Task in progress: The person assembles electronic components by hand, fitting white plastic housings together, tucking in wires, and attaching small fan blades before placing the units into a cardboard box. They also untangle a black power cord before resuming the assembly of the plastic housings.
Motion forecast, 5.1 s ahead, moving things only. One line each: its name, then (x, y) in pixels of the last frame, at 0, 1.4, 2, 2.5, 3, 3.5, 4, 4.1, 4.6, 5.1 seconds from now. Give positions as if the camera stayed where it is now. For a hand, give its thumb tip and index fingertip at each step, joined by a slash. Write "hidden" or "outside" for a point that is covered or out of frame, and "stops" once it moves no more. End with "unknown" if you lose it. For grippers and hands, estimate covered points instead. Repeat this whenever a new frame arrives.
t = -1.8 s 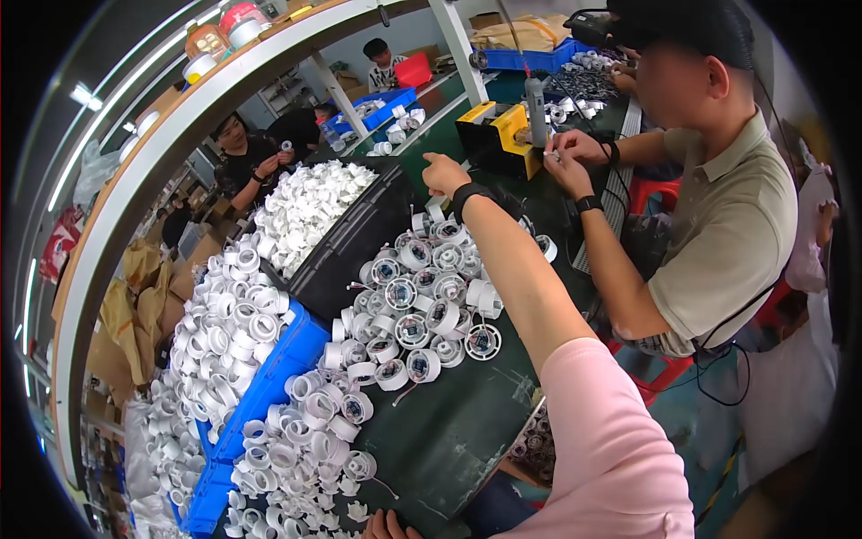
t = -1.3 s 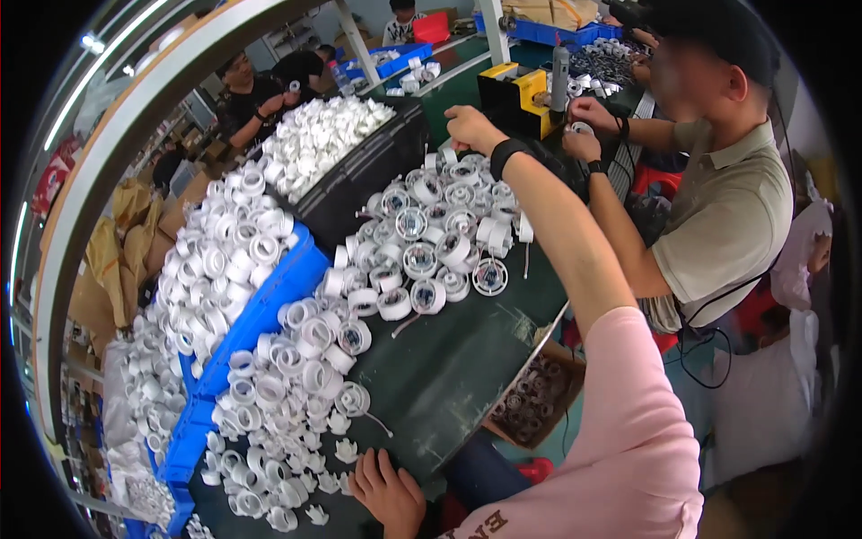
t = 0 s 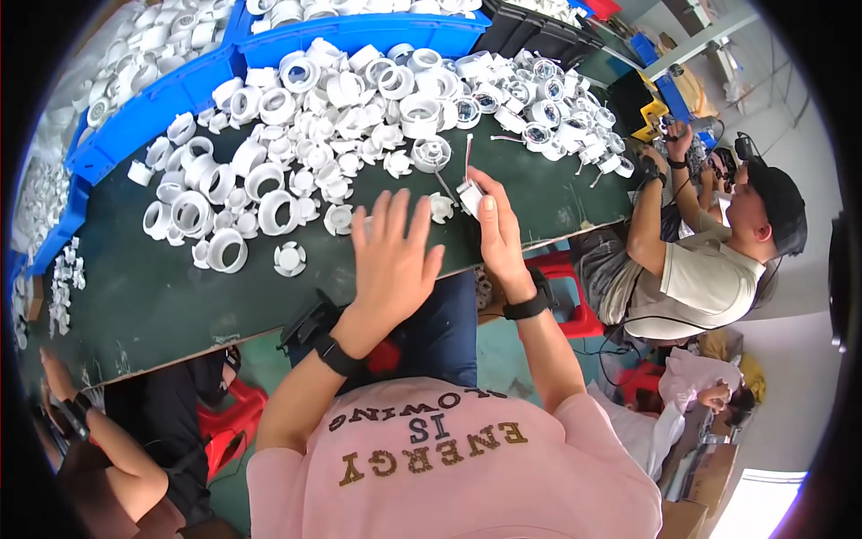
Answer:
white wired motor housing: (471, 197) hidden (312, 294) (290, 290) (309, 301) (324, 321) (347, 334) (344, 325) (397, 244) (408, 248)
small white fan blade: (440, 208) (431, 196) (329, 313) (315, 271) (336, 302) hidden hidden hidden hidden hidden
white plastic ring housing: hidden hidden (341, 92) (326, 212) (355, 275) (366, 298) (376, 319) (367, 312) (388, 235) (405, 244)
left hand: (431, 250)/(424, 204) (452, 342)/(461, 326) (315, 286)/(324, 263) (283, 257)/(317, 241) (319, 260)/(332, 260) (307, 276)/(346, 269) (330, 297)/(360, 284) (321, 286)/(349, 272) (358, 272)/(336, 216) (142, 80)/(115, 82)
right hand: (487, 194)/(472, 173) (447, 206)/(438, 177) (347, 110)/(331, 76) (336, 207)/(325, 200) (354, 274)/(349, 244) (360, 324)/(365, 264) (366, 346)/(352, 271) (355, 334)/(342, 262) (381, 255)/(393, 220) (382, 273)/(415, 224)

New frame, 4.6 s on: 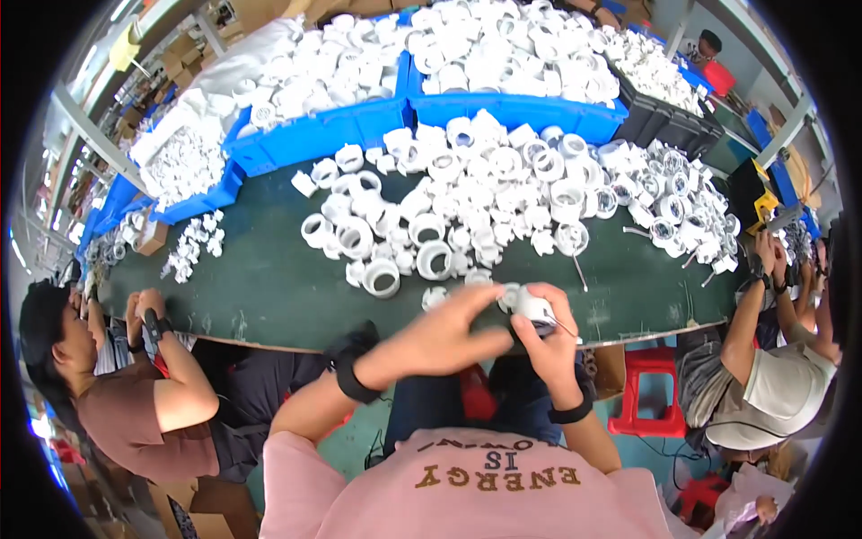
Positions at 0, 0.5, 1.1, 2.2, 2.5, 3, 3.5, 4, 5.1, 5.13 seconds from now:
white wired motor housing: (536, 315) (537, 329) (541, 312) (491, 376) (485, 378) (492, 378) (463, 352) (305, 298) (298, 293) (298, 293)
white wired motor housing: (571, 239) (571, 239) (571, 239) (571, 239) (571, 239) (571, 239) (571, 239) (574, 235) (613, 265) (611, 265)
white outer shell with bracket: hidden (292, 98) (460, 209) (467, 370) (462, 373) (468, 373) (457, 346) (302, 297) stops
left hand: (495, 329)/(487, 277) (313, 98)/(285, 90) (471, 188)/(469, 179) (482, 397)/(474, 327) (475, 397)/(464, 330) (458, 365)/(468, 342) (437, 325)/(450, 315) (299, 289)/(303, 285) (555, 251)/(552, 236) (557, 250)/(552, 237)
right hand: (517, 320)/(534, 293) (512, 335)/(551, 300) (514, 336)/(551, 281) (474, 421)/(501, 338) (472, 419)/(495, 341) (476, 402)/(503, 346) (464, 382)/(490, 333) (566, 248)/(582, 219) (625, 272)/(618, 248) (621, 274)/(616, 248)

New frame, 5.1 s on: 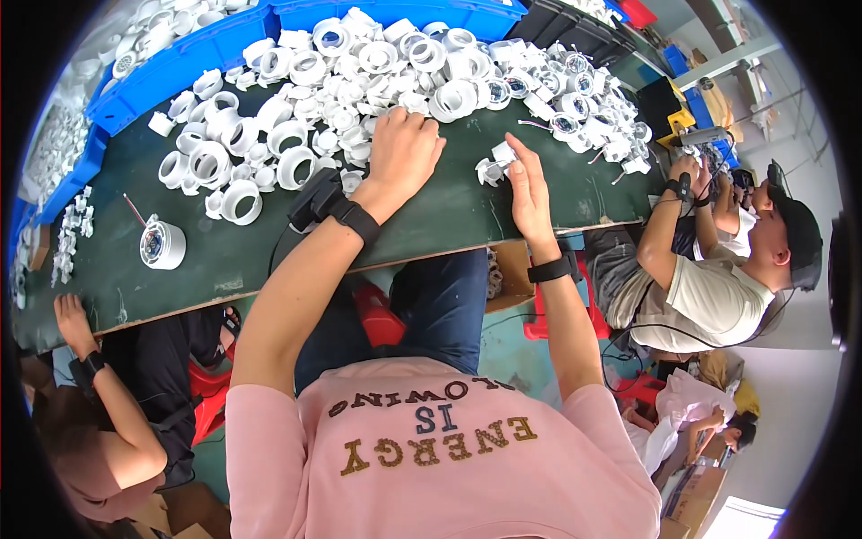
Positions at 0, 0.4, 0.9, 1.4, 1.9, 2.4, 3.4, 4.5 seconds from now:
white wired motor housing: (505, 155) (493, 162) (492, 159) (479, 166) (237, 264) (279, 243) (334, 302) (452, 194)
small white fan blade: (489, 172) (485, 171) (487, 172) (480, 180) (273, 276) hidden hidden hidden
white plastic ring housing: (296, 167) (296, 167) (296, 167) (296, 167) (293, 160) (324, 257) (382, 287) (436, 185)
left hand: (439, 143)/(433, 129) (441, 156)/(437, 139) (434, 200)/(435, 178) (462, 240)/(448, 202) (225, 241)/(273, 224) (266, 220)/(314, 195) (343, 273)/(359, 236) (208, 32)/(186, 35)
right hand: (518, 163)/(510, 138) (502, 168)/(503, 142) (506, 167)/(508, 140) (496, 173)/(485, 149) (318, 179)/(309, 167) (335, 281)/(347, 234) (383, 288)/(359, 207) (411, 219)/(447, 167)

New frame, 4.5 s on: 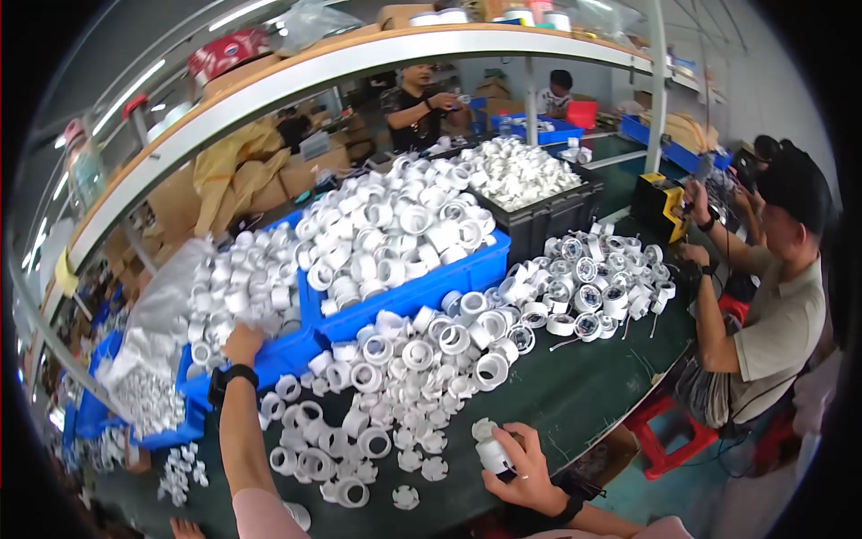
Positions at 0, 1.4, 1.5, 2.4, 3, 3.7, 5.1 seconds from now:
white wired motor housing: (502, 466) (501, 494) (504, 494) outside (437, 518) (262, 508) (259, 506)
white wired motor housing: hidden hidden hidden hidden hidden (506, 338) (530, 414)
white outer shell with bracket: hidden (469, 495) (473, 498) outside (431, 510) (265, 499) (264, 508)
left hand: (260, 329)/(242, 328) (442, 517)/(445, 467) (447, 524)/(444, 468) (422, 532)/(450, 531) (447, 518)/(416, 500) (252, 496)/(256, 502) (457, 493)/(436, 466)
right hand: (486, 475)/(499, 430) (495, 515)/(493, 470) (497, 516)/(494, 468) outside/(453, 534) (470, 524)/(452, 493) (517, 354)/(502, 327) (533, 422)/(527, 393)

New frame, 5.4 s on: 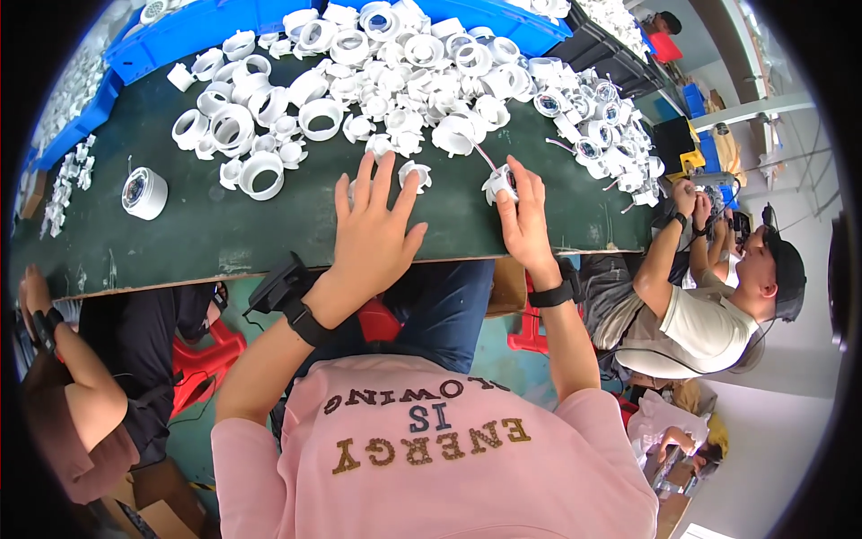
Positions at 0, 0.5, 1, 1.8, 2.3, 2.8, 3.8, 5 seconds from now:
white wired motor housing: (502, 182) (442, 214) (380, 222) (411, 266) (463, 250) (482, 159) (540, 149) (540, 149)
small white fan blade: (492, 190) (429, 237) (391, 243) (436, 272) hidden hidden hidden hidden
white plastic ring housing: hidden hidden (502, 52) (469, 276) (495, 259) (498, 160) (545, 146) (545, 146)
left hand: (415, 226)/(414, 175) (427, 186)/(423, 164) (362, 195)/(400, 194) (401, 223)/(431, 238) (472, 213)/(476, 222) (490, 134)/(485, 158) outside (607, 85)/(623, 65)
right hand: (500, 193)/(511, 160) (465, 216)/(438, 170) (488, 71)/(479, 63) (455, 315)/(472, 244) (476, 302)/(499, 226) (492, 177)/(497, 129) (702, 67)/(694, 69) (715, 76)/(710, 78)

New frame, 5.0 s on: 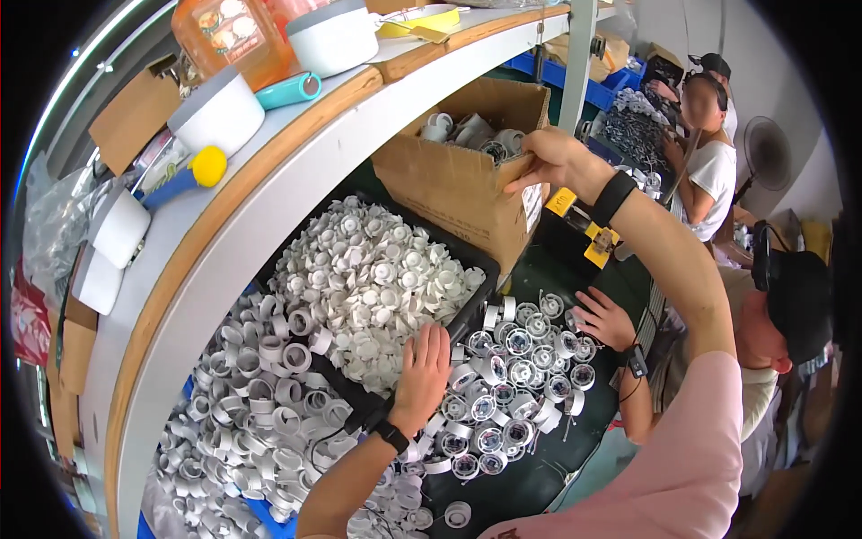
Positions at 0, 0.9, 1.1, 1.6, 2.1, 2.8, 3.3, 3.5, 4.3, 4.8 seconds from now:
cardboard box of assembled units: (462, 168) (570, 202) (629, 263) (627, 513) outside outside (580, 535) (578, 528) (603, 491) (582, 498)
left hand: (453, 370)/(441, 331) (462, 363)/(444, 319) (468, 365)/(443, 325) outside/(537, 522) outside outside unknown
right hand: (514, 139)/(512, 138) (678, 165)/(659, 162) (770, 277)/(746, 262) unknown

